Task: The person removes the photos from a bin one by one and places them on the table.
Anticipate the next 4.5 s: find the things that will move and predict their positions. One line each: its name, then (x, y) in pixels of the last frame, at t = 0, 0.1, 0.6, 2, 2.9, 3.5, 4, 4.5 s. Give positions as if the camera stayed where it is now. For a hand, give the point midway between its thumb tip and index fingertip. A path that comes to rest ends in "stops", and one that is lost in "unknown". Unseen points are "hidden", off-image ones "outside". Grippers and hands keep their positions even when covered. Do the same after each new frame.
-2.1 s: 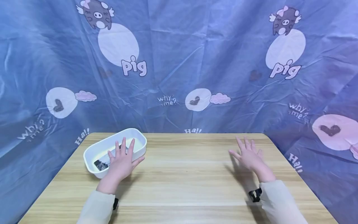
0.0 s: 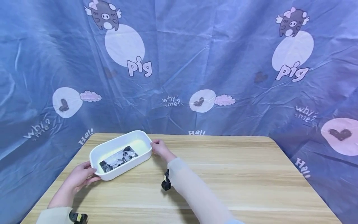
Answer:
white plastic bin: (121, 155) (123, 155) (142, 158) (186, 179) stops
black-and-white scene photo: (119, 159) (120, 159) (139, 162) (179, 182) (179, 182) (180, 183) (179, 182) (179, 180)
left hand: (95, 168) (97, 168) (114, 167) (156, 177) stops
right hand: (152, 143) (154, 144) (173, 151) (220, 163) (187, 180) (187, 182) (187, 181) (186, 174)

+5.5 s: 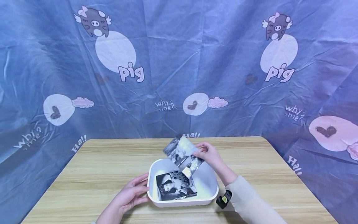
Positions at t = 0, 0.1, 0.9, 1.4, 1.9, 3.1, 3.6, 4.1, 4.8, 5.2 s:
black-and-white scene photo: (184, 156) (190, 150) (209, 148) (202, 149) (199, 152) stops
right hand: (198, 152) (204, 148) (219, 151) (213, 153) (218, 145) (180, 178) (182, 186) (182, 185) (184, 176) (184, 172)

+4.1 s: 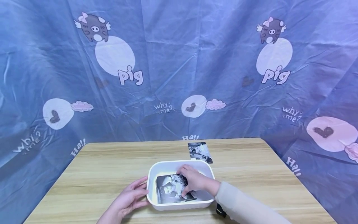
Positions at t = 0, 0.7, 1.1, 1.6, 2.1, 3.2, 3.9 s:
black-and-white photo of a woman: (175, 188) (176, 185) (176, 180) (182, 159) (207, 142) (223, 152) (222, 154)
right hand: (182, 186) (183, 177) (184, 174) (195, 155) (219, 142) (235, 156) (236, 141)

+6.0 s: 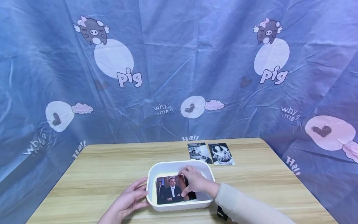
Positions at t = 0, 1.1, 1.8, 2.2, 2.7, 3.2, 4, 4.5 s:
color photo of a man in a suit: (175, 189) (172, 185) (181, 164) (199, 148) (229, 143) (241, 150) (240, 154) (246, 155)
right hand: (183, 188) (183, 177) (194, 159) (214, 145) (242, 146) (254, 154) (252, 149) (230, 139)

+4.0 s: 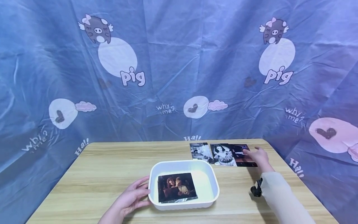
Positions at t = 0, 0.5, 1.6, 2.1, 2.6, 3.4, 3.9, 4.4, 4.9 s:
color photo of a man in a suit: (243, 155) (253, 157) stops
dark color photo of a couple: (177, 187) (177, 187) (177, 187) (184, 190) (185, 188) (181, 181) (186, 164) (217, 146) (245, 150)
right hand: (255, 149) (233, 139) (187, 175) (186, 188) (187, 186) (189, 172) (197, 160) (229, 147) (256, 153)

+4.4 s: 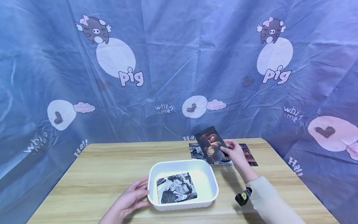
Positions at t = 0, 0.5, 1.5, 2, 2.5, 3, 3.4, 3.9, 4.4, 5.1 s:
dark color photo of a couple: (212, 145) (241, 149) (255, 159) stops
right hand: (227, 146) (254, 153) (270, 156) (239, 141) (203, 153) (184, 176) (184, 185) (185, 187) (185, 185) (186, 173)

